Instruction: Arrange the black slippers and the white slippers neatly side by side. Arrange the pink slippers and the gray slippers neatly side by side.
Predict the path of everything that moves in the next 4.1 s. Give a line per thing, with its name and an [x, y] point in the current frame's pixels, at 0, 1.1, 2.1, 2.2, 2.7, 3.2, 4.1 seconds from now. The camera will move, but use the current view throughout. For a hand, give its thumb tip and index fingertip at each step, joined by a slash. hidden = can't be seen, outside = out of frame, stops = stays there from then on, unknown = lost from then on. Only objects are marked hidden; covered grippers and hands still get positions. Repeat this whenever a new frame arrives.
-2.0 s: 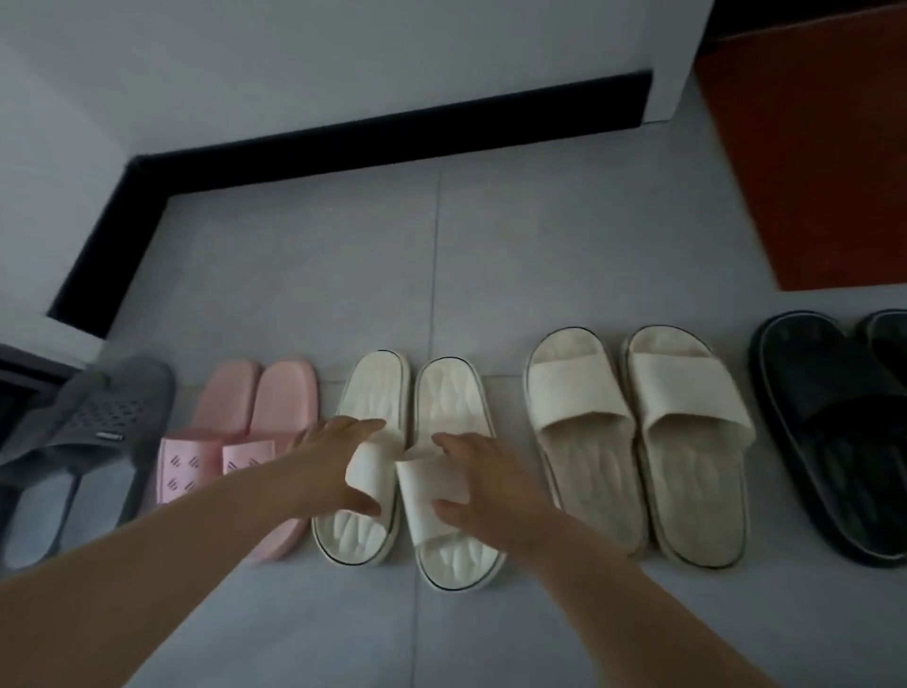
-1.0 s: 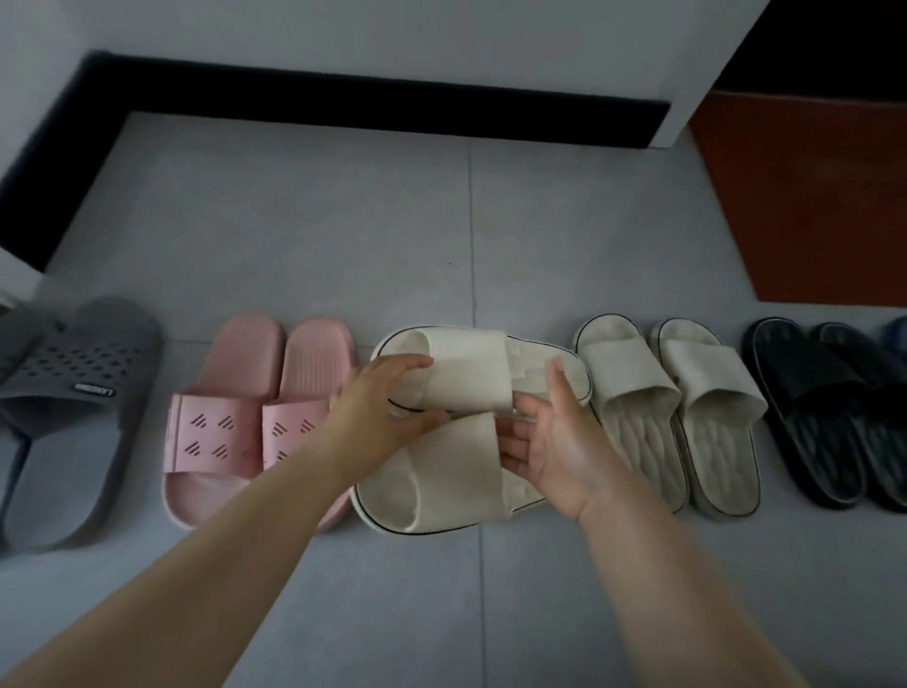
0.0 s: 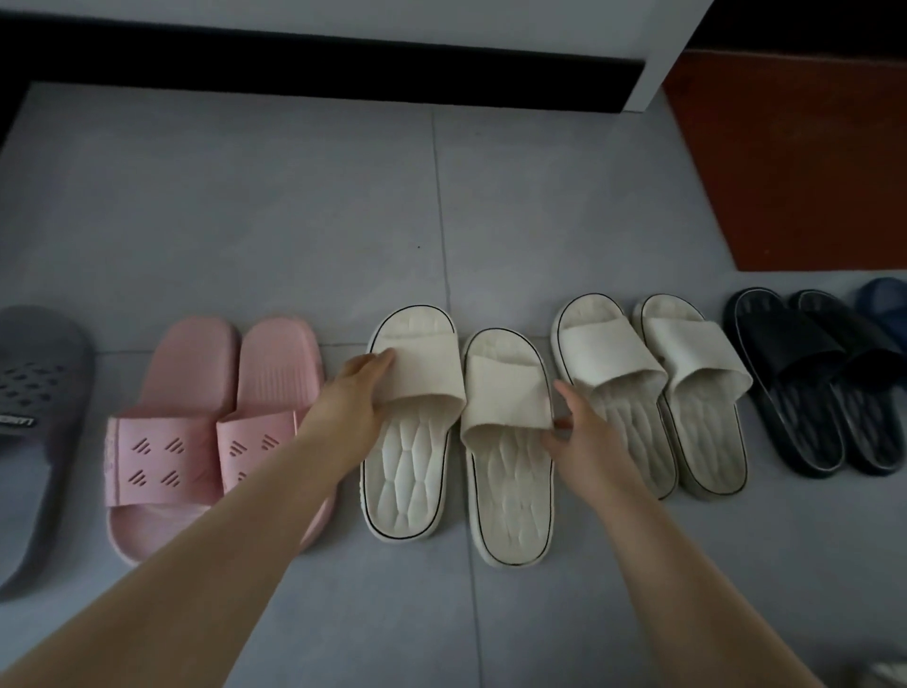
white slipper with black trim: [507, 445] [512, 424] stops
pink slipper: [170, 440] [170, 440] [173, 447] [176, 447] [146, 308] [190, 474] [257, 433]
pink slipper: [275, 426] [275, 426] [285, 443] [281, 442] [144, 423] [127, 435] [166, 435]
left hand: [376, 403]/[386, 348] [400, 401]/[385, 368] [138, 458]/[182, 399] [130, 456]/[176, 409] [46, 343]/[31, 247] [55, 452]/[91, 375] [83, 434]/[125, 365]
right hand: [540, 429]/[554, 378] [652, 411]/[641, 377] [233, 474]/[249, 393] [197, 472]/[214, 394] [104, 372]/[128, 354] [127, 455]/[109, 448] [290, 423]/[302, 376]

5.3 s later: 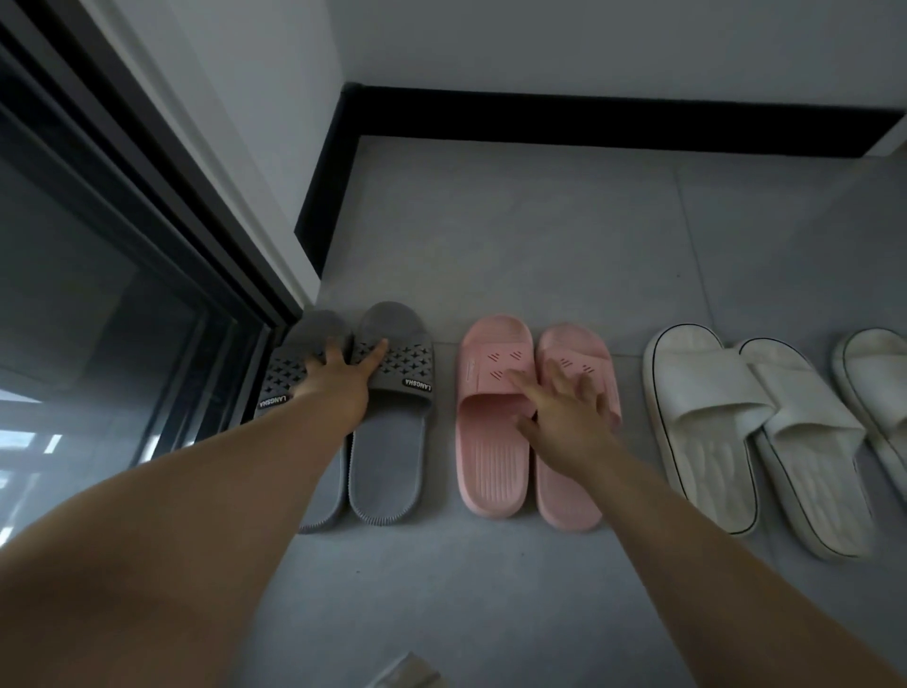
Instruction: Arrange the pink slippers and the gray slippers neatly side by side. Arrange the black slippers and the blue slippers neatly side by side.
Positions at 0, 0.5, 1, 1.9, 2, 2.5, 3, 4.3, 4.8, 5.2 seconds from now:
white slipper with black trim: [808, 443] [808, 443] [797, 428] [784, 422] [789, 419] [795, 436] stops
white slipper with black trim: [701, 426] [701, 426] [701, 426] [694, 427] [698, 428] [710, 430] [784, 391] stops
pink slipper: [574, 426] [576, 425] [572, 429] [572, 407] stops
pink slipper: [495, 416] [492, 413] [493, 393] stops
worn off-white slipper: [876, 404] [876, 404] [876, 404] [876, 404] [876, 404] [876, 404] outside outside stops
left hand: [347, 399]/[383, 335] [479, 406]/[494, 328] [614, 427]/[639, 391] [654, 440]/[682, 398] [653, 439]/[682, 398] [780, 424]/[753, 365] outside/[893, 367] outside outside outside
right hand: [515, 410]/[509, 363] [543, 431]/[532, 369] [762, 444]/[738, 421] [786, 426]/[755, 420] [780, 434]/[753, 434] outside outside outside outside outside

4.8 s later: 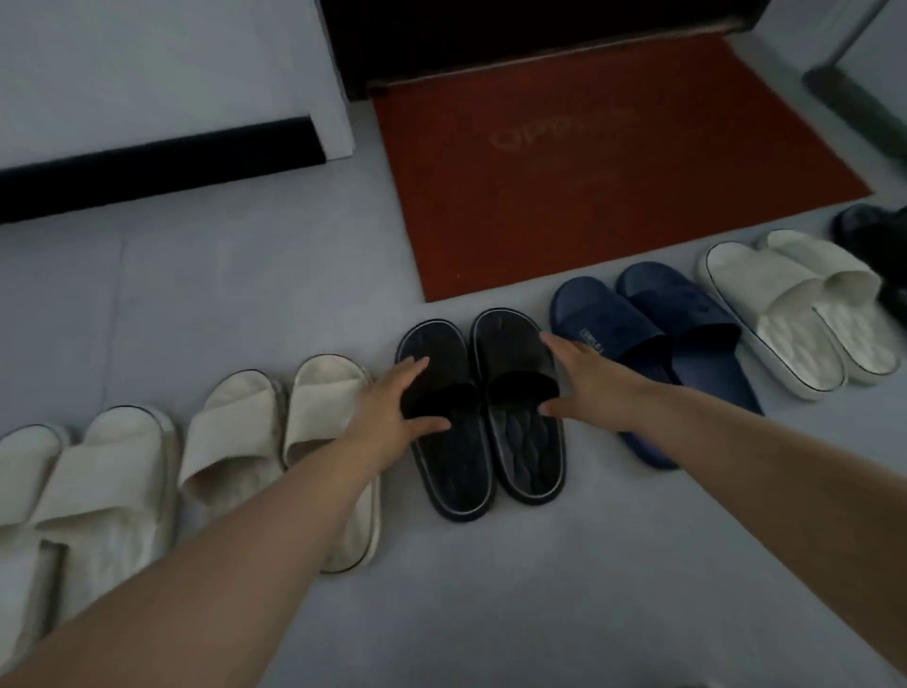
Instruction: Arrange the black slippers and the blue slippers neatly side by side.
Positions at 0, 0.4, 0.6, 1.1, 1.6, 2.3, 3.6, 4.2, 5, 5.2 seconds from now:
navy blue slipper: [616, 366] [616, 366] [616, 366] [616, 366] [607, 374] [615, 377] [602, 375] [588, 363] stops
navy blue slipper: [690, 343] [690, 343] [690, 343] [690, 343] [685, 358] [710, 371] [703, 354] [707, 343] stops
left hand: [447, 425]/[425, 362] [412, 422]/[422, 368] [446, 402]/[441, 354] [577, 376]/[553, 335] [620, 348]/[581, 308] [637, 400]/[590, 347] [650, 326]/[588, 310] [722, 292]/[681, 263] [810, 331]/[782, 288] [819, 328]/[803, 287]
right hand: [534, 407]/[539, 327] [541, 376]/[518, 331] [555, 385]/[528, 337] [712, 368]/[693, 351] [726, 361]/[710, 321] [787, 405]/[780, 335] [726, 336]/[699, 288] [818, 303]/[787, 284] [894, 294]/[866, 265] [893, 300]/[870, 265]

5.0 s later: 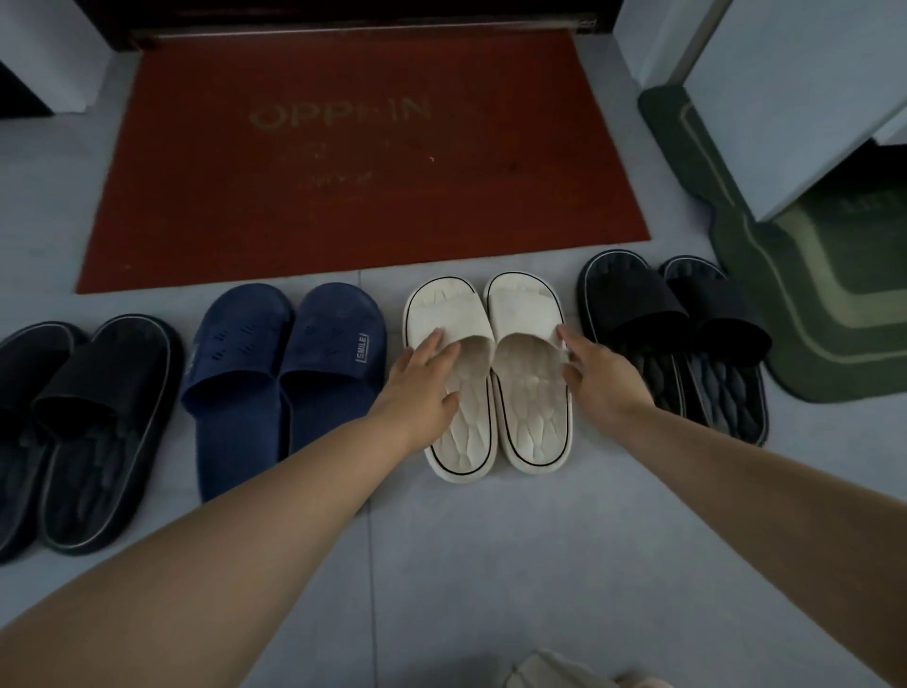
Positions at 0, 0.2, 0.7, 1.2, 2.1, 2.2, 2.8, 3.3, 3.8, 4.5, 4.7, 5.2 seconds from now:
black quilted slipper: [633, 338] [633, 338] [633, 338] [633, 338] [629, 363] [631, 362] [638, 347] [643, 337] [643, 337] [628, 336] [629, 338] [630, 343]
black quilted slipper: [717, 348] [717, 348] [717, 348] [717, 348] [713, 341] [712, 341] [721, 323] stops
left hand: [459, 390]/[455, 335] [460, 389]/[468, 337] [481, 367]/[454, 315] [500, 363]/[476, 310] [467, 358]/[450, 313] [466, 355]/[451, 312] [465, 357]/[450, 313] [427, 351]/[411, 340] [424, 335]/[413, 316] [420, 347]/[412, 314] [421, 345]/[412, 315] [437, 341]/[418, 313]
right hand: [566, 360]/[558, 320] [566, 367]/[563, 322] [602, 483]/[593, 408] [679, 336]/[702, 328] [691, 338]/[695, 316] [675, 338]/[692, 318] [696, 332]/[713, 311] [566, 354]/[567, 355] [567, 344]/[560, 343] [643, 322]/[655, 301] [656, 325]/[675, 305] [662, 348]/[671, 317]

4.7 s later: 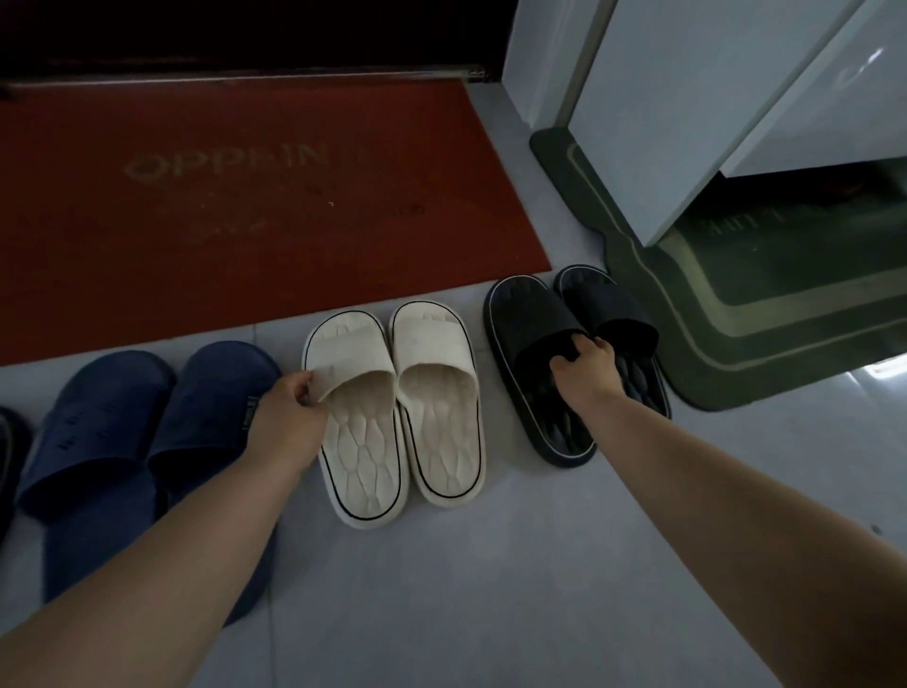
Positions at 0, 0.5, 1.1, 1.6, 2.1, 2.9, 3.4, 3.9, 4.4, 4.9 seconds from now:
navy blue slipper: [95, 479] [95, 479] [95, 479] [95, 479] [121, 493] [129, 491] [111, 471] stops
left hand: [319, 402]/[311, 369] [335, 396]/[316, 367] [330, 427]/[338, 396] [313, 417]/[301, 363] [62, 488]/[49, 426] [96, 463]/[61, 429] [300, 393]/[319, 364] [355, 436]/[344, 378] [358, 429]/[351, 377] [378, 424]/[369, 385]
right hand: [561, 354]/[578, 332] [570, 376]/[576, 343] [468, 422]/[451, 372] [457, 414]/[443, 391] [253, 499]/[249, 452] [273, 497]/[252, 439] [476, 377]/[487, 325] [487, 368]/[461, 321] [519, 376]/[514, 359] [573, 375]/[576, 338]

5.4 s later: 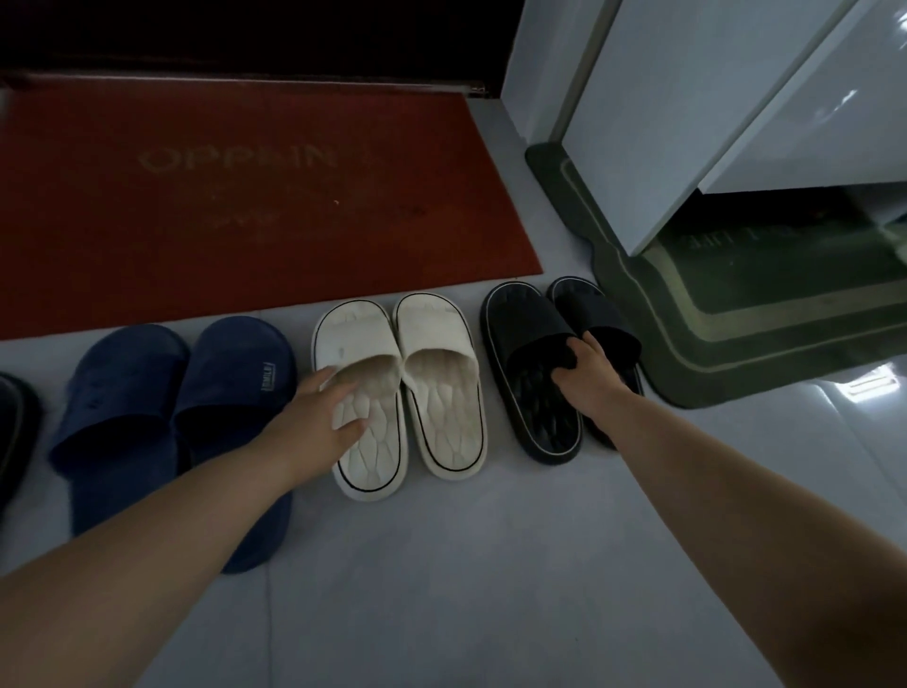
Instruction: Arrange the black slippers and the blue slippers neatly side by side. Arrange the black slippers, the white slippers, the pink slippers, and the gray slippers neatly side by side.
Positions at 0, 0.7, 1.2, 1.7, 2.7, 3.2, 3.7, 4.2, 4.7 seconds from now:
black slipper with white trim: [14, 433] [14, 433] [14, 433] [14, 433] outside outside outside stops
navy blue slipper: [119, 440] [132, 459] [147, 448] [126, 446] stops
navy blue slipper: [237, 437] [240, 439] [256, 424] [240, 408] [240, 408] [240, 408] [240, 408] [240, 408] hidden
black quilted slipper: [530, 370] [506, 356] [506, 356] [506, 356] hidden hidden hidden hidden hidden
black quilted slipper: [598, 355] [524, 341] [524, 341] [524, 341] hidden hidden hidden hidden hidden
left hand: [368, 416]/[365, 369] [114, 446]/[61, 380] [105, 445]/[76, 389] outside outside outside outside outside outside
right hand: [556, 370]/[567, 338] [268, 462]/[248, 423] [264, 458]/[258, 380] [213, 455]/[203, 423] outside outside outside outside outside

